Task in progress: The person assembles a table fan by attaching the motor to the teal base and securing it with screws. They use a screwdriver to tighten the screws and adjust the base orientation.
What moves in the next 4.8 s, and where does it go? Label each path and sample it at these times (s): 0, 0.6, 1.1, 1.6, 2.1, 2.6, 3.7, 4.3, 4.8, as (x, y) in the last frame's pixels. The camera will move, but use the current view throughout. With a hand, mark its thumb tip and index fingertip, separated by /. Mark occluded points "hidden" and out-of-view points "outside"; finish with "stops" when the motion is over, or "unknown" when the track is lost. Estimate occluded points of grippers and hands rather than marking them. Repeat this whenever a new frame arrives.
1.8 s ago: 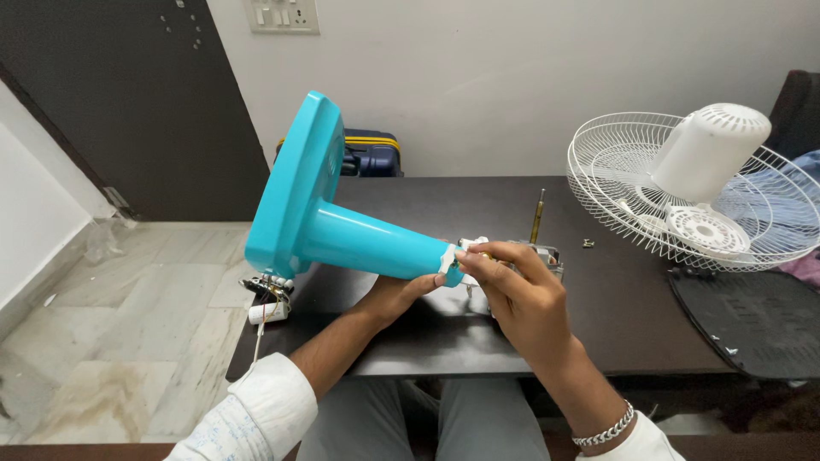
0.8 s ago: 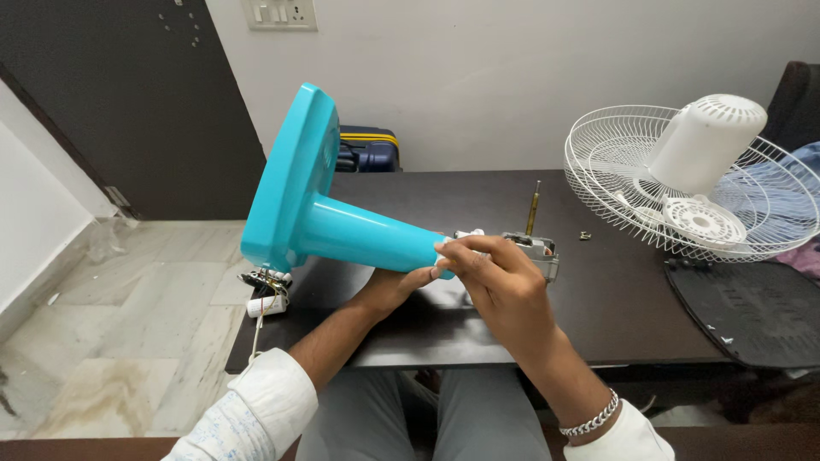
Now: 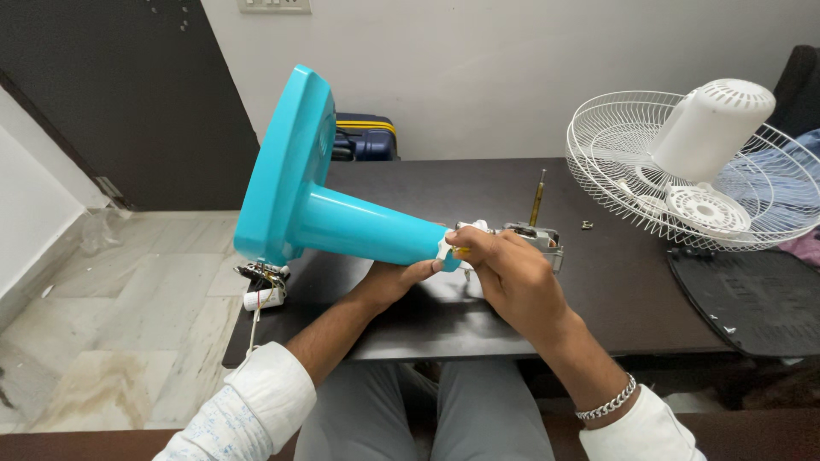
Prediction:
yellow screwdriver: (464, 251) (474, 249) (484, 249) (588, 231) (619, 275) (610, 278) stops
left hand: (441, 264)/(444, 238) (442, 265)/(445, 232) (443, 262)/(444, 236) (443, 260)/(441, 244) (441, 250)/(435, 246) (433, 238)/(424, 228) (435, 251)/(438, 238) (452, 278)/(450, 274) (276, 244)/(263, 224)
right hand: (463, 254)/(455, 233) (465, 248)/(471, 226) (474, 252)/(488, 229) (592, 228)/(627, 221) (617, 278)/(631, 276) (606, 278)/(625, 275) (482, 270)/(534, 218) stops

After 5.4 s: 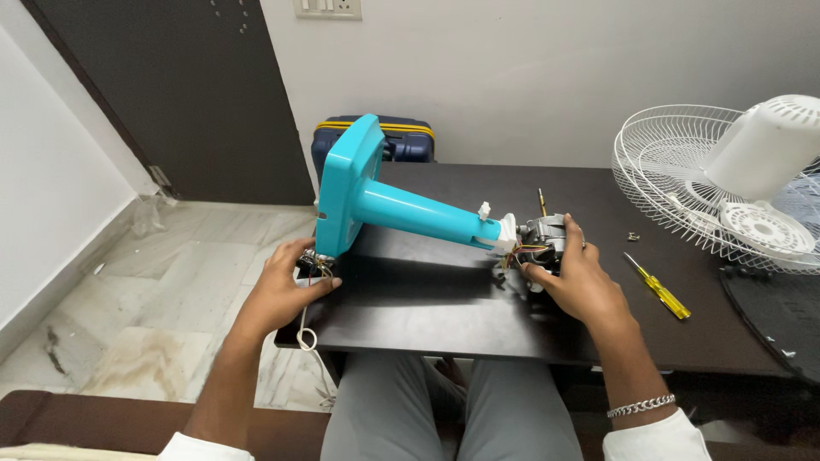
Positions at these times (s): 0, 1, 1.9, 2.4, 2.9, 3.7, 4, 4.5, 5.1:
left hand: (336, 287)/(318, 243) (352, 294)/(334, 239) (457, 226)/(439, 228) (445, 204)/(436, 212) (460, 209)/(457, 210) (459, 212)/(456, 215) (457, 213)/(456, 215) (459, 221)/(449, 206) (465, 223)/(453, 205)
right hand: (524, 270)/(573, 216) (539, 244)/(562, 190) (522, 220)/(554, 186) (523, 209)/(547, 183) (466, 183)/(492, 208) (468, 199)/(484, 198) (481, 212)/(477, 198) (476, 225)/(489, 202) (479, 207)/(501, 197)

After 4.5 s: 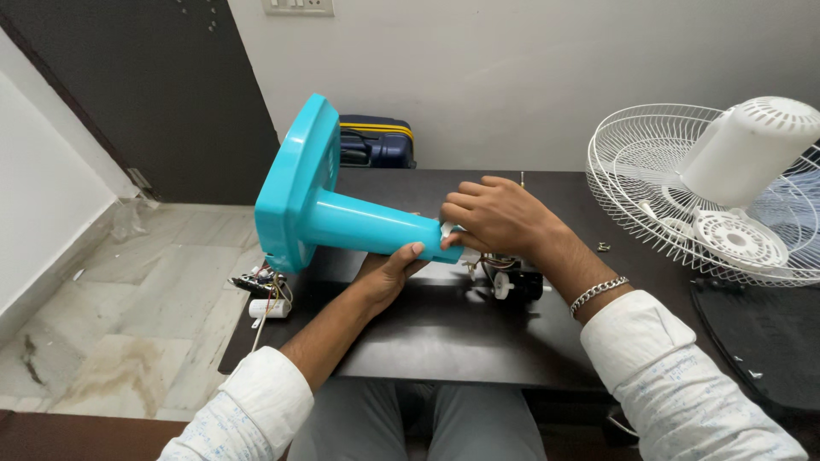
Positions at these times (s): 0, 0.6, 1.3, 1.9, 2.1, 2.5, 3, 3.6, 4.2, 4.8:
left hand: (422, 242)/(417, 221) (427, 246)/(419, 221) (428, 248)/(423, 223) (424, 245)/(428, 231) stops
right hand: (439, 246)/(455, 220) (440, 229)/(465, 216) (445, 217)/(467, 239) (458, 251)/(449, 239) (446, 237)/(463, 226) (471, 246)/(452, 244) (453, 245)/(448, 236) (445, 246)/(441, 219) (453, 247)/(453, 224) (446, 242)/(440, 222)

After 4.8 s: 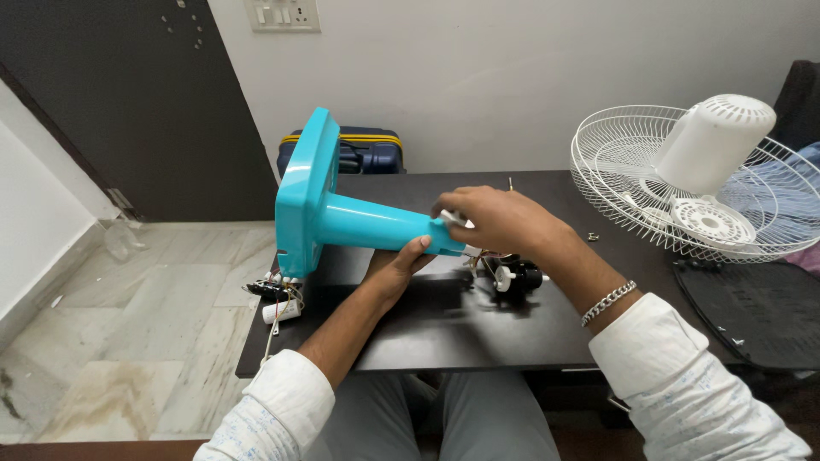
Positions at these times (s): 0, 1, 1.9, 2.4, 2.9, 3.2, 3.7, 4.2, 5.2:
teal fan base with attached motor: (359, 223) (357, 221) (359, 216) (357, 214) (367, 221) (367, 220) (367, 220) (375, 225) (396, 230)
left hand: (428, 235)/(425, 227) (426, 233)/(422, 228) (423, 230)/(426, 227) (428, 228)/(418, 212) (440, 227)/(412, 199) (442, 226)/(411, 200) (439, 224)/(406, 199) (448, 274)/(446, 266) (364, 267)/(367, 240)
right hand: (447, 230)/(439, 214) (463, 215)/(441, 193) (502, 246)/(500, 202) (489, 238)/(494, 197) (500, 283)/(515, 207) (488, 285)/(524, 210) (482, 290)/(508, 214) (500, 281)/(505, 205) (531, 260)/(538, 191)

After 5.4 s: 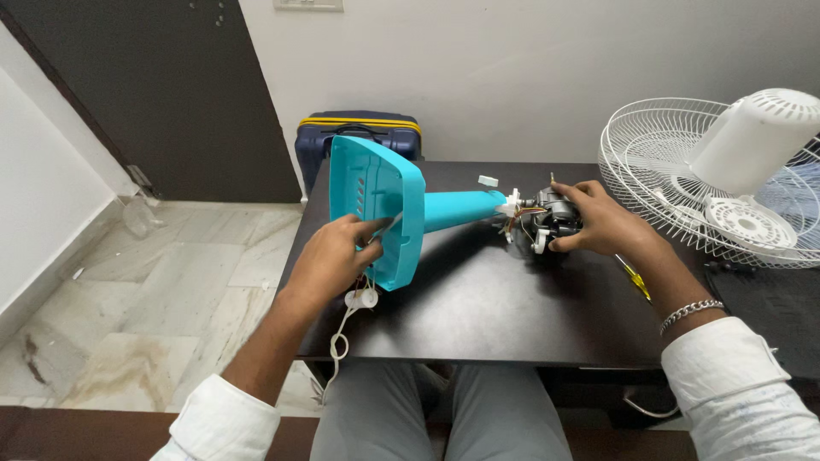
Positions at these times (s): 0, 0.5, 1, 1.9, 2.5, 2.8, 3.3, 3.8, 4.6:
teal fan base with attached motor: (418, 213) (419, 218) (413, 211) (434, 222) (462, 229) (471, 233) (469, 230) (482, 241) (481, 242)
left hand: (378, 246)/(384, 227) (389, 238)/(364, 170) (379, 219)/(389, 133) (416, 216)/(394, 170) (450, 234)/(442, 196) (460, 238)/(463, 192) (397, 212)/(359, 185) (407, 171)/(412, 139) (497, 168)/(514, 149)
right hand: (554, 254)/(556, 185) (560, 262)/(563, 182) (566, 262)/(578, 189) (567, 241)/(564, 170) (549, 188)/(535, 180) (526, 241)/(516, 211) (508, 238)/(517, 215) (524, 248)/(535, 224) (528, 255)/(538, 230)

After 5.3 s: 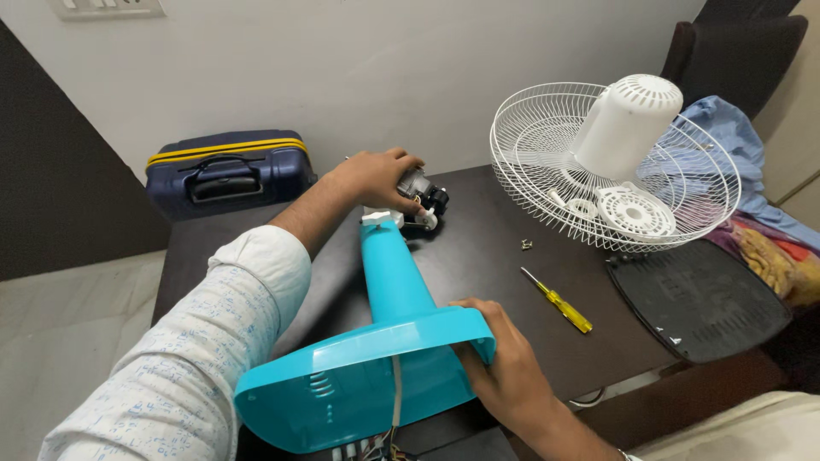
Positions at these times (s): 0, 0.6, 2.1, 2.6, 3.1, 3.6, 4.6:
teal fan base with attached motor: (400, 333) (396, 329) (373, 304) (360, 317) (351, 319) (334, 322) (303, 321)
left hand: (416, 213)/(418, 165) (379, 198)/(345, 162) (287, 211)/(255, 181) (305, 205)/(317, 159) (338, 192)/(336, 158) (312, 224)/(309, 164) (219, 386)/(181, 351)
right hand: (452, 338)/(455, 306) (451, 335)/(454, 303) (426, 301)/(424, 268) (416, 301)/(407, 270) (406, 301)/(403, 274) (390, 309)/(389, 277) (384, 221)/(399, 193)

